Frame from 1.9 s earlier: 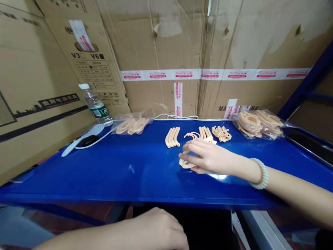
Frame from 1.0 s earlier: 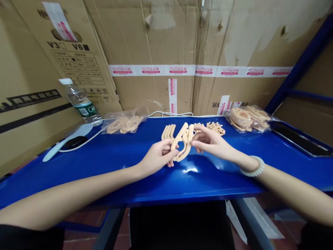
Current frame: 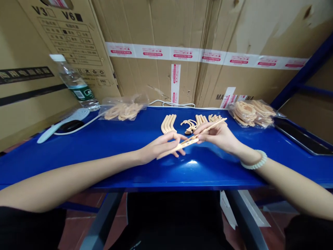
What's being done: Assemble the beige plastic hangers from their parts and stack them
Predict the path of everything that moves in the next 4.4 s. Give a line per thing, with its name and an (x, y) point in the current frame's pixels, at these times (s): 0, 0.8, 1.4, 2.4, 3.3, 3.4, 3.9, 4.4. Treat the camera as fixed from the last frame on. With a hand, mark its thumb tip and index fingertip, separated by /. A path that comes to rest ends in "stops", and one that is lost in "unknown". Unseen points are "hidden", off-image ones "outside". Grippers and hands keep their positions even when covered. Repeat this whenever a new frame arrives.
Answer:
beige plastic hanger arm: (174, 149) (165, 168) (160, 146) (171, 144) (173, 138) stops
beige plastic hanger hook: hidden hidden hidden (180, 144) (183, 138) (183, 138) (180, 135) (180, 135)
beige plastic hanger arm: (208, 128) (210, 164) (170, 150) (183, 138) (206, 134) (205, 133) (232, 111) (208, 123)
left hand: (182, 142)/(180, 145) (184, 147)/(181, 156) (178, 135)/(179, 139) (171, 120)/(180, 126) (181, 138)/(181, 135) (181, 138)/(180, 135) (178, 134)/(179, 134) (177, 134)/(179, 133)
right hand: (197, 138)/(196, 133) (194, 154)/(189, 156) (229, 112)/(228, 103) (187, 162)/(181, 163) (189, 148)/(192, 152) (189, 147)/(192, 151) (214, 119)/(208, 114) (210, 125)/(205, 127)

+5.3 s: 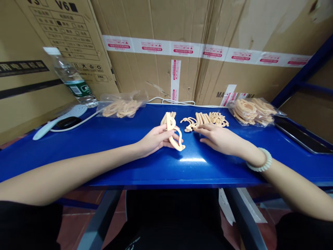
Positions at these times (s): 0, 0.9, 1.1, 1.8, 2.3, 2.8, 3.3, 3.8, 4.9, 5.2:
beige plastic hanger arm: (170, 135) (170, 134) (170, 134) (170, 133) (170, 134) (163, 123) (172, 120) (167, 114) (165, 120) (164, 120)
beige plastic hanger hook: (180, 132) (180, 132) (180, 131) (179, 130) (179, 131) (167, 133) (173, 128) (169, 122) (167, 129) (167, 129)
left hand: (177, 131)/(179, 131) (176, 130)/(179, 130) (175, 130)/(179, 129) (175, 129)/(178, 129) (175, 130)/(178, 130) (170, 120)/(173, 122) (178, 119)/(178, 122) (172, 111)/(174, 114) (170, 119)/(170, 123) (169, 117)/(171, 119)
right hand: (201, 138)/(193, 132) (193, 134)/(185, 122) (187, 132)/(180, 122) (195, 114)/(191, 111) (216, 122)/(212, 117) (191, 122)/(186, 117) (186, 119)/(185, 120) (185, 115)/(189, 117) (176, 122)/(178, 120) (174, 115)/(175, 114)

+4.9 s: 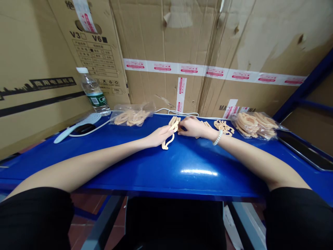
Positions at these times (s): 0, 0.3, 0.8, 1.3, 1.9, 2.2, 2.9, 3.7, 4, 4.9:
beige plastic hanger arm: (170, 131) (169, 130) (187, 134) (184, 137) (187, 139) (184, 134) (179, 142) (173, 140) (174, 136) (176, 130)
beige plastic hanger hook: (172, 139) (171, 139) (194, 141) (195, 145) (195, 152) (188, 157) (176, 157) (175, 143) (180, 138) (192, 127)
small beige hanger clip: hidden hidden hidden hidden hidden (205, 142) (199, 151) (215, 115) (221, 126) hidden
left hand: (175, 129)/(174, 133) (174, 128)/(175, 130) (196, 135)/(192, 129) (190, 135)/(185, 131) (194, 142)/(192, 135) (187, 135)/(188, 131) (180, 140)/(178, 146) (178, 125)/(174, 131) (176, 121)/(172, 128) (173, 119)/(168, 114)
right hand: (179, 132)/(181, 130) (178, 126)/(179, 125) (189, 135)/(187, 131) (194, 143)/(196, 138) (193, 135)/(192, 140) (198, 129)/(195, 136) (187, 139)/(187, 150) (219, 116)/(213, 116) (230, 130)/(218, 125) (186, 140)/(186, 138)

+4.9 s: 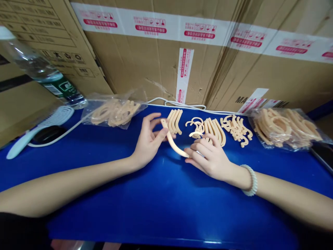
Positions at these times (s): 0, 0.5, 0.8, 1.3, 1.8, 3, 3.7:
beige plastic hanger arm: (172, 142) (170, 147) (171, 148) (165, 146) (165, 122) (166, 120) (167, 119)
beige plastic hanger hook: (197, 135) (202, 139) (198, 143) (199, 146) (196, 127) (197, 124) (197, 124)
left hand: (168, 127)/(162, 116) (181, 156)/(181, 158) (176, 158)/(177, 162) (175, 159)/(176, 164) (162, 131)/(171, 130) (166, 135)/(171, 133) (165, 136)/(171, 135)
right hand: (186, 157)/(187, 151) (185, 163)/(187, 155) (183, 166)/(188, 162) (190, 158)/(193, 154) (194, 138)/(189, 134) (214, 157)/(203, 141) (245, 145)/(223, 125)

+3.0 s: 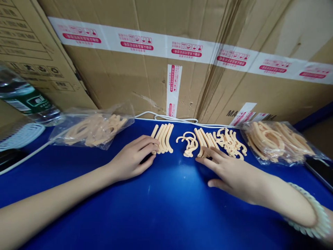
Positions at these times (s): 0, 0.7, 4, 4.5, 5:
right hand: (208, 179)/(196, 159) (239, 162)/(216, 140) (183, 187)/(188, 190) (183, 189)/(190, 192) (186, 182)/(187, 182)

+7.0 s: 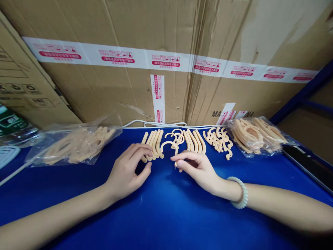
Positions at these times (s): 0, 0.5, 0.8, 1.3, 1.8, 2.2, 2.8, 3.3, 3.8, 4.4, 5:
beige plastic hanger arm: (143, 144) (143, 144) (143, 144) (143, 144) (143, 144) (143, 144) (143, 144) (142, 142) (148, 145) (157, 147) (163, 153)
beige plastic hanger hook: (173, 145) (183, 141) (183, 143) (184, 141) (184, 139) (185, 139) (184, 139) (183, 144) (180, 145) (190, 148) (189, 148)
left hand: (149, 160)/(153, 157) (149, 160)/(153, 157) (148, 160)/(153, 158) (149, 160)/(153, 158) (148, 160)/(153, 159) (143, 160)/(151, 158) (136, 161)/(145, 155) (142, 159)/(144, 159) (149, 166)/(156, 167) (160, 175)/(163, 178) (162, 178)/(157, 171)
right hand: (176, 162)/(171, 161) (176, 165)/(177, 164) (176, 168)/(177, 165) (176, 167)/(177, 164) (177, 165)/(179, 164) (177, 165)/(179, 162) (177, 164)/(178, 160) (177, 164)/(176, 161) (177, 163)/(182, 160) (175, 165)/(178, 163) (174, 167)/(177, 164)

